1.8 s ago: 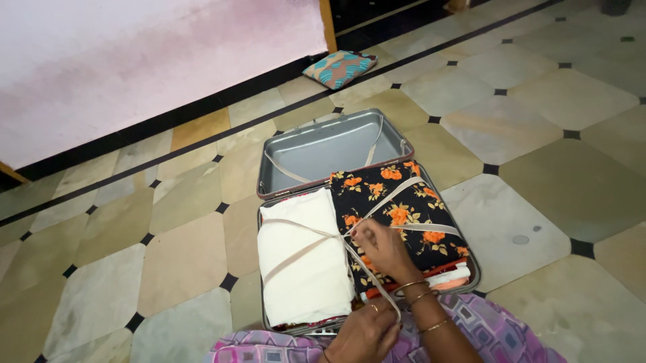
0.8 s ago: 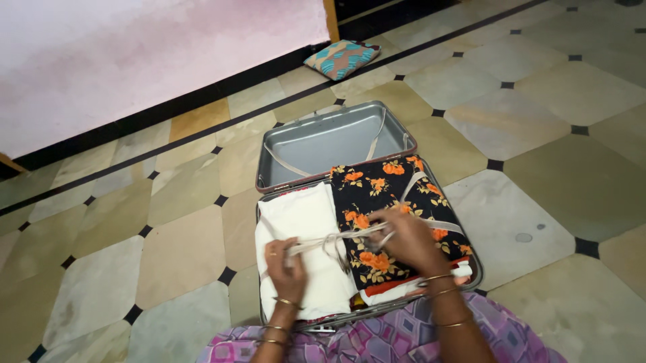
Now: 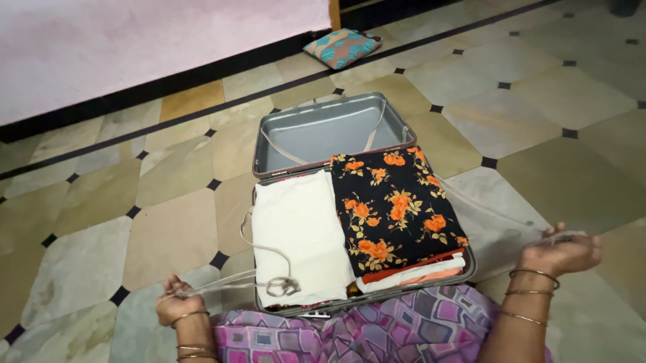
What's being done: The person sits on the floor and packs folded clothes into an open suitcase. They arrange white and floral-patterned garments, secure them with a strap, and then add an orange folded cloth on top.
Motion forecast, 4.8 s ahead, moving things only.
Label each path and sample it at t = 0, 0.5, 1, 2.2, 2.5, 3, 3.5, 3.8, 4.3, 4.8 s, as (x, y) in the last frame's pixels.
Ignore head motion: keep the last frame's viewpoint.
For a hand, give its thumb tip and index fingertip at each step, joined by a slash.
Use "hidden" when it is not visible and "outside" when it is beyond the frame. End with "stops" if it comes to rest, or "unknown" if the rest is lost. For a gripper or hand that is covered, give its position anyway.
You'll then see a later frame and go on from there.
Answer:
white folded cloth: (301, 238) (301, 238) (301, 238) (254, 228) (272, 225) (314, 238) (317, 244) stops
black floral folded cloth: (397, 209) (397, 209) (397, 209) (397, 209) (397, 209) (397, 209) (397, 200) (392, 193) (399, 200) (401, 199)
orange folded cloth: (412, 266) (412, 266) (412, 266) (412, 266) (412, 266) (412, 266) (436, 244) (423, 246) (432, 252) (451, 251)
beige suitcase strap: (232, 280) (267, 280) (260, 299) stops
beige suitcase strap: (505, 224) (489, 261) stops
left hand: (167, 285)/(159, 283) (269, 278)/(279, 259) (327, 291)/(300, 238) (232, 256)/(245, 243) (285, 258)/(278, 244) (358, 300)/(350, 252) (406, 266)/(383, 216) (383, 240)/(385, 207) (410, 260)/(397, 212) (404, 263)/(399, 222)
right hand: (591, 234)/(576, 231) (436, 203)/(442, 191) (319, 260)/(340, 223) (309, 297)/(319, 252) (315, 306)/(321, 263) (462, 219)/(479, 218) (480, 210)/(453, 202) (477, 217)/(462, 216) (452, 231)/(452, 226) (479, 211)/(437, 210)

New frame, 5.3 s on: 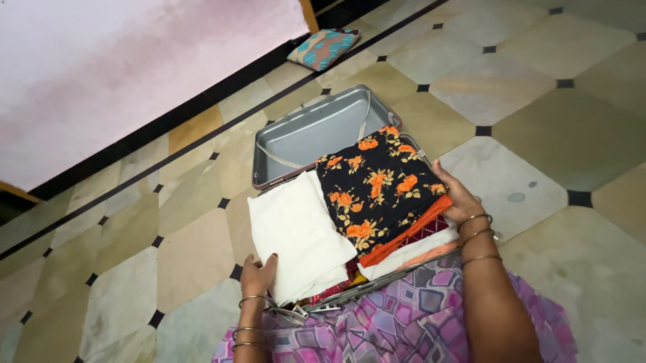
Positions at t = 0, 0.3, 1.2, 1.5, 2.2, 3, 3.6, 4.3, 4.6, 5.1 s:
white folded cloth: (299, 237) (298, 235) (333, 157) (389, 181) (403, 192) (404, 194) (400, 198) (402, 254) stops
black floral folded cloth: (381, 188) (380, 189) (504, 127) (570, 125) (309, 216) (313, 218) (305, 223) (309, 220) (313, 214) (397, 155)
orange folded cloth: (409, 230) (408, 236) (471, 204) (520, 178) (317, 282) (330, 274) (341, 268) (297, 228) stops
left hand: (275, 255)/(250, 253) (270, 247)/(268, 258) (302, 158)/(298, 141) (359, 190)/(360, 185) (279, 242)/(275, 229) (301, 207)/(279, 182) (309, 199)/(294, 182) (276, 237)/(262, 239) (282, 213)/(277, 208) (352, 173)/(349, 164)
right hand: (435, 164)/(417, 173) (414, 172)/(410, 162) (553, 170)/(549, 162) (626, 175)/(623, 165) (349, 220)/(343, 199) (367, 183)/(372, 159) (396, 184)/(403, 164) (390, 196)/(404, 175) (397, 183)/(393, 176) (460, 175)/(449, 162)

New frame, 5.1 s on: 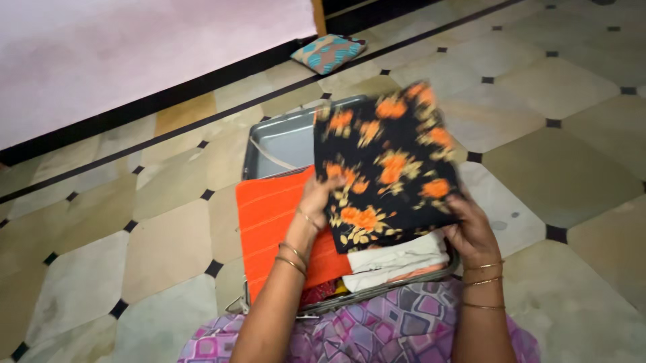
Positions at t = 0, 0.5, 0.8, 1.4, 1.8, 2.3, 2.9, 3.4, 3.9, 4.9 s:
black floral folded cloth: (389, 169) (376, 199) (374, 199) (362, 206) stops
left hand: (343, 182)/(340, 172) (359, 198)/(336, 168) (388, 231)/(380, 195) (376, 234)/(367, 199) (289, 243)/(273, 215) (275, 251)/(254, 225) (276, 235)/(260, 209) (265, 227)/(244, 206) (257, 237)/(241, 231) (254, 248)/(238, 227)
right hand: (448, 196)/(438, 182) (441, 185)/(453, 169) (384, 185)/(397, 159) (377, 193)/(385, 173) (383, 210)/(397, 184) (373, 198)/(385, 175) (350, 190)/(358, 170) (254, 229)/(252, 200) (245, 244)/(245, 213) (279, 301)/(267, 256)

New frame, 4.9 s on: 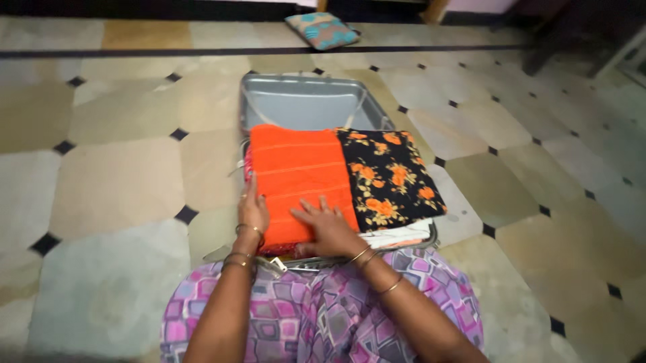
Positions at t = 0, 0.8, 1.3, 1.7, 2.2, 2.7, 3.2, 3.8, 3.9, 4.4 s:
left hand: (263, 195)/(252, 171) (294, 207)/(282, 181) (370, 203)/(365, 172) (353, 200)/(347, 175) (387, 161)/(375, 145) (374, 153)/(360, 151) (388, 188)/(382, 161) (324, 205)/(316, 176) (303, 208)/(293, 179) (300, 211)/(289, 182)
right hand: (301, 246)/(295, 202) (379, 185)/(397, 164) (383, 181)/(400, 162) (389, 179)/(405, 162) (391, 178)/(410, 163) (389, 179)/(412, 162) (395, 178)/(414, 162) (378, 190)/(388, 168) (367, 196)/(375, 173) (296, 177)/(306, 150)

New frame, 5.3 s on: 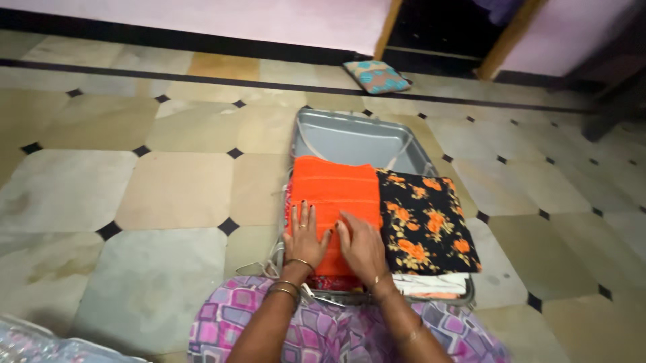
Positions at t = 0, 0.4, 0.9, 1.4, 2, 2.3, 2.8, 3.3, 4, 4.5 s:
left hand: (328, 233)/(311, 206) (329, 229)/(303, 204) (330, 221)/(296, 196) (326, 228)/(298, 196) (306, 226)/(300, 198) (312, 229)/(301, 203) (331, 231)/(324, 204) (330, 230)/(318, 204) (344, 236)/(339, 207) (367, 250)/(367, 223)
right hand: (340, 225)/(343, 215) (316, 202)/(327, 180) (295, 192)/(290, 181) (300, 191)/(309, 170) (306, 251)/(306, 223) (309, 297)/(305, 271) (337, 222)/(351, 198) (331, 285)/(357, 252) (382, 230)/(388, 207) (368, 272)/(371, 244)

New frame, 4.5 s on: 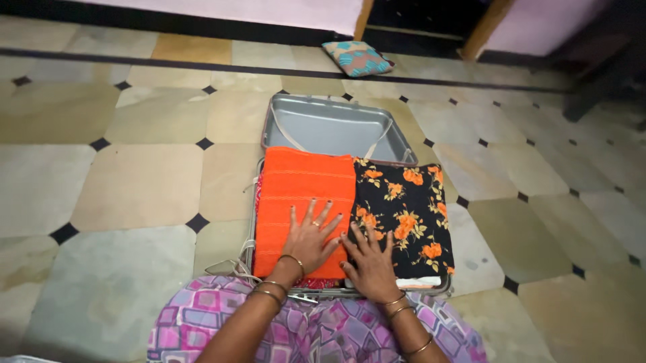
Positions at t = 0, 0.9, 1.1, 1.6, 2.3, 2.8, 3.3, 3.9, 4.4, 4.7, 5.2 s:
left hand: (339, 242)/(340, 214) (428, 224)/(433, 200) (415, 211)/(417, 187) (415, 214)/(415, 189) (406, 214)/(408, 189) (373, 170)/(362, 156) (372, 146)/(366, 143) (337, 175)/(331, 156) (339, 225)/(337, 193) (322, 230)/(306, 193) (291, 211)/(264, 180)
right hand: (341, 264)/(343, 235) (354, 284)/(350, 251) (366, 261)/(361, 257) (422, 208)/(433, 193) (410, 205)/(422, 185) (414, 204)/(429, 188) (410, 206)/(426, 190) (410, 207)/(426, 192) (406, 213)/(424, 194) (376, 237)/(398, 207) (282, 213)/(282, 186)

